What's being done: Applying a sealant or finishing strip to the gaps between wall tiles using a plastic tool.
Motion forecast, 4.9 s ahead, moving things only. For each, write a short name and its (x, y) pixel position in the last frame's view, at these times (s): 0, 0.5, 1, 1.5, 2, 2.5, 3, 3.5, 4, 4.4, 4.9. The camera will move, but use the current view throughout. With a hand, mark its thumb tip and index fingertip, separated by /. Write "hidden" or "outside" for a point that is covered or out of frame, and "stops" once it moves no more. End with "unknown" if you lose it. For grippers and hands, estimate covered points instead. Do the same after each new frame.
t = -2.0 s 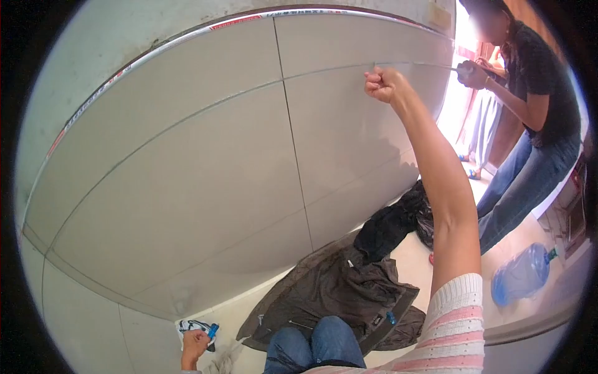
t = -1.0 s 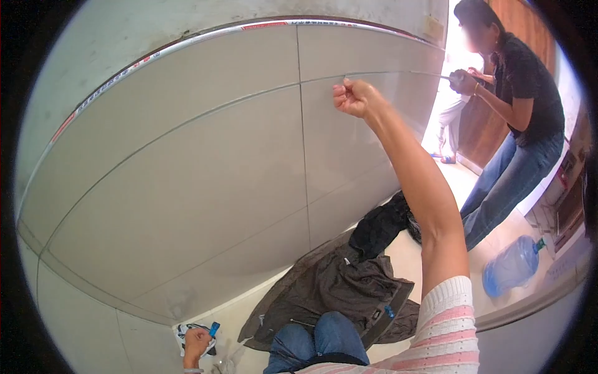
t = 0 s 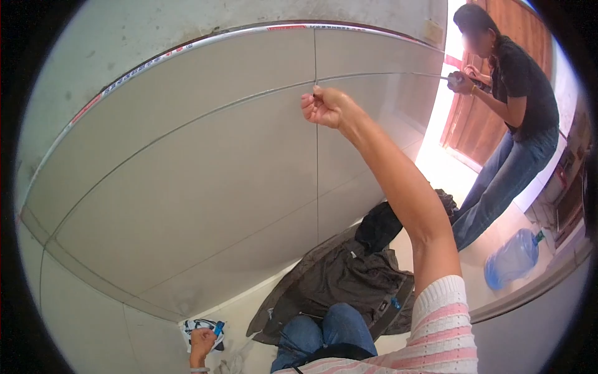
silver metal grout tool: (316, 88) (354, 107) (407, 86) (416, 81) (411, 80) (403, 78) (390, 79) (365, 79) (335, 95) (323, 94) (317, 97)
blue plastic scraper: (219, 329) (228, 334) (240, 323) (242, 310) (241, 310) (241, 310) (240, 312) (240, 327) (236, 340) (232, 345) (235, 351)
left hand: (215, 336)/(216, 338) (224, 341)/(225, 342) (234, 327)/(232, 329) (233, 317)/(233, 319) (231, 312)/(233, 317) (233, 312)/(232, 316) (232, 315)/(233, 318) (233, 332)/(228, 335) (231, 344)/(231, 348) (227, 347)/(227, 350) (233, 356)/(233, 359)
right hand: (314, 91)/(314, 95) (357, 110)/(354, 116) (409, 88)/(407, 90) (416, 84)/(416, 83) (412, 84)/(412, 83) (404, 81)/(406, 81) (392, 79)/(392, 81) (367, 82)/(367, 82) (337, 86)/(336, 85) (320, 85)/(322, 84) (322, 104)/(320, 100)

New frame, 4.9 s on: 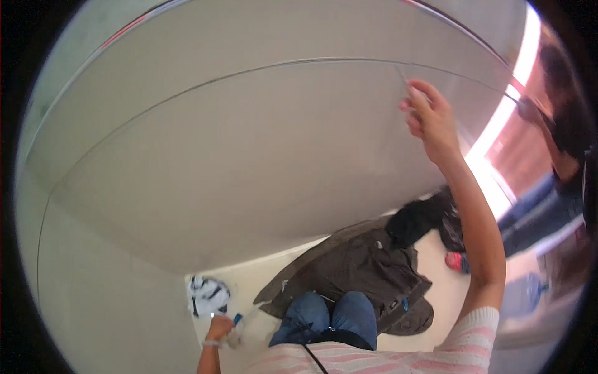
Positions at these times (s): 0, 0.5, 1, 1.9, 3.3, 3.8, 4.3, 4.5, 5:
silver metal grout tool: (406, 82) (302, 213) (380, 268) (340, 264) (194, 153) (110, 145) (83, 164) (76, 169) (70, 167)
blue plastic scraper: (236, 320) (234, 342) (220, 347) (185, 366) (239, 291) (233, 285) stops
left hand: (234, 325)/(232, 327) (233, 349)/(233, 351) (220, 355)/(221, 358) outside (236, 297)/(236, 296) (230, 292)/(230, 292) (234, 291)/(235, 290) stops
right hand: (413, 93)/(408, 87) (311, 216)/(309, 218) (383, 273)/(382, 270) (348, 272)/(344, 271) (200, 159)/(213, 175) (113, 147)/(132, 146) (86, 165)/(99, 157) (78, 170)/(90, 160) (71, 167)/(82, 160)

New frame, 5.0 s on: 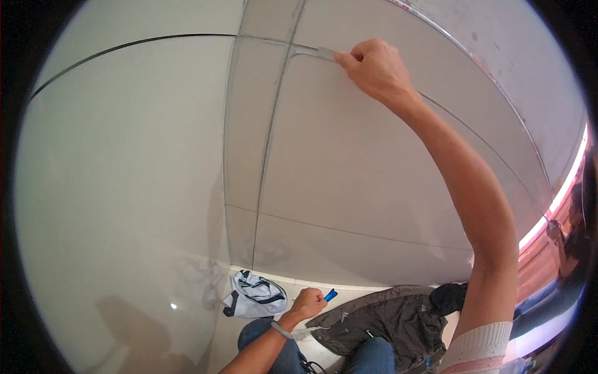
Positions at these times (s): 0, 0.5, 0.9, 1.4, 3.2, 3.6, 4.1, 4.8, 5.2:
silver metal grout tool: (329, 54) (353, 66) (380, 78) (414, 96) (491, 155) (503, 166) (510, 174) (517, 184) (522, 190)
blue plastic scraper: (330, 295) (329, 297) (329, 297) (327, 297) (313, 319) stops
left hand: (324, 302)/(321, 302) (324, 302)/(321, 302) (323, 302)/(320, 302) (322, 302)/(318, 301) (309, 323)/(306, 324) stops
right hand: (341, 56)/(355, 69) (368, 71)/(380, 85) (394, 83)/(402, 98) (426, 101)/(433, 115) (498, 160)/(499, 169) (508, 169)/(508, 177) (514, 177)/(514, 185) (520, 187)/(520, 194) (525, 193)/(524, 200)

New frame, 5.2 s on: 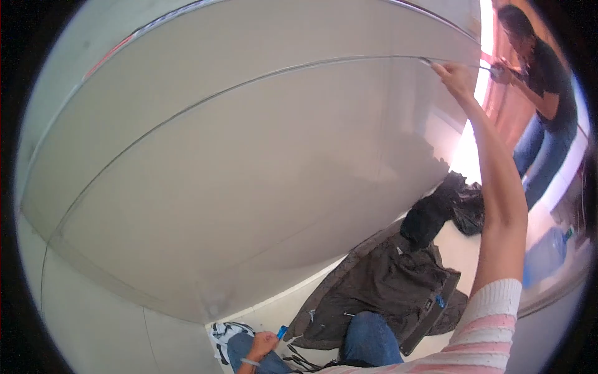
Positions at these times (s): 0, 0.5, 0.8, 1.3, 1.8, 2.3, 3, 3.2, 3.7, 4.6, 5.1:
silver metal grout tool: (428, 63) (252, 217) (112, 273) (68, 241) (44, 213) (44, 202) (46, 209) (53, 215) (64, 232) (56, 229) (58, 227)
blue plastic scraper: (281, 333) (303, 335) (307, 333) (290, 334) (285, 333) stops
left hand: (277, 339)/(277, 340) (298, 338)/(296, 337) (303, 337)/(299, 336) (286, 339)/(284, 337) (280, 338)/(279, 336) stops
right hand: (434, 65)/(441, 73) (257, 225)/(256, 224) (119, 282)/(122, 281) (73, 245)/(75, 253) (44, 215)/(46, 218) (45, 205)/(47, 209) (46, 209)/(48, 214) (55, 219)/(57, 222) (66, 235)/(67, 239) (60, 231)/(67, 232) (62, 227)/(69, 229)

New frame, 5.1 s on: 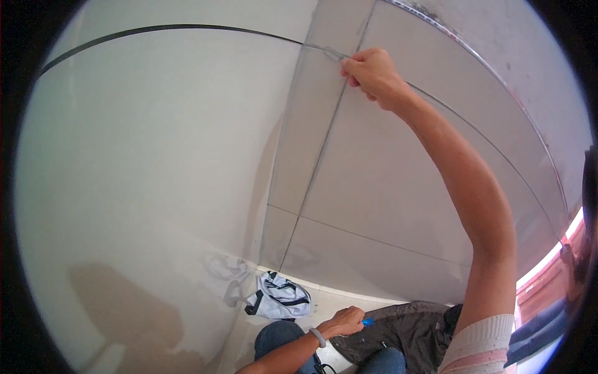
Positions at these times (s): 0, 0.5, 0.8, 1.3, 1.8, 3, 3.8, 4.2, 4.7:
silver metal grout tool: (335, 56) (359, 63) (361, 63) (361, 65) (358, 79) (362, 69) (422, 98) (416, 118) (358, 85)
right hand: (345, 64)/(347, 76) (369, 71)/(370, 82) (370, 73)/(370, 83) (371, 76)/(373, 88) (360, 91)/(354, 94) (369, 83)/(363, 89) (428, 109)/(423, 115) (420, 131)/(411, 134) (354, 95)/(349, 95)

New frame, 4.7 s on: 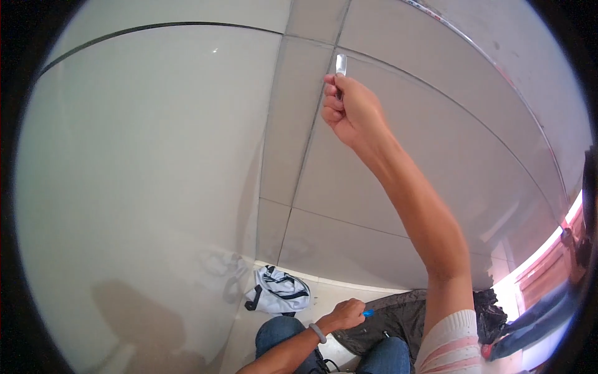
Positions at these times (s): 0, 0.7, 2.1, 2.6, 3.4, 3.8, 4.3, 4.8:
silver metal grout tool: (340, 71) (330, 55) (322, 90) (313, 121) (302, 163) (297, 180) (292, 200) (290, 213)
blue plastic scraper: (368, 313) (366, 311) (366, 313) (370, 315) (377, 324) hidden hidden hidden
left hand: (362, 315)/(358, 313) (358, 313)/(355, 312) (359, 315)/(355, 313) (363, 316)/(359, 315) (367, 329)/(365, 323) (372, 327)/(374, 320) (377, 330)/(382, 323) (372, 335)/(381, 326)
right hand: (336, 81)/(331, 82) (324, 66)/(318, 66) (319, 98)/(311, 100) unknown

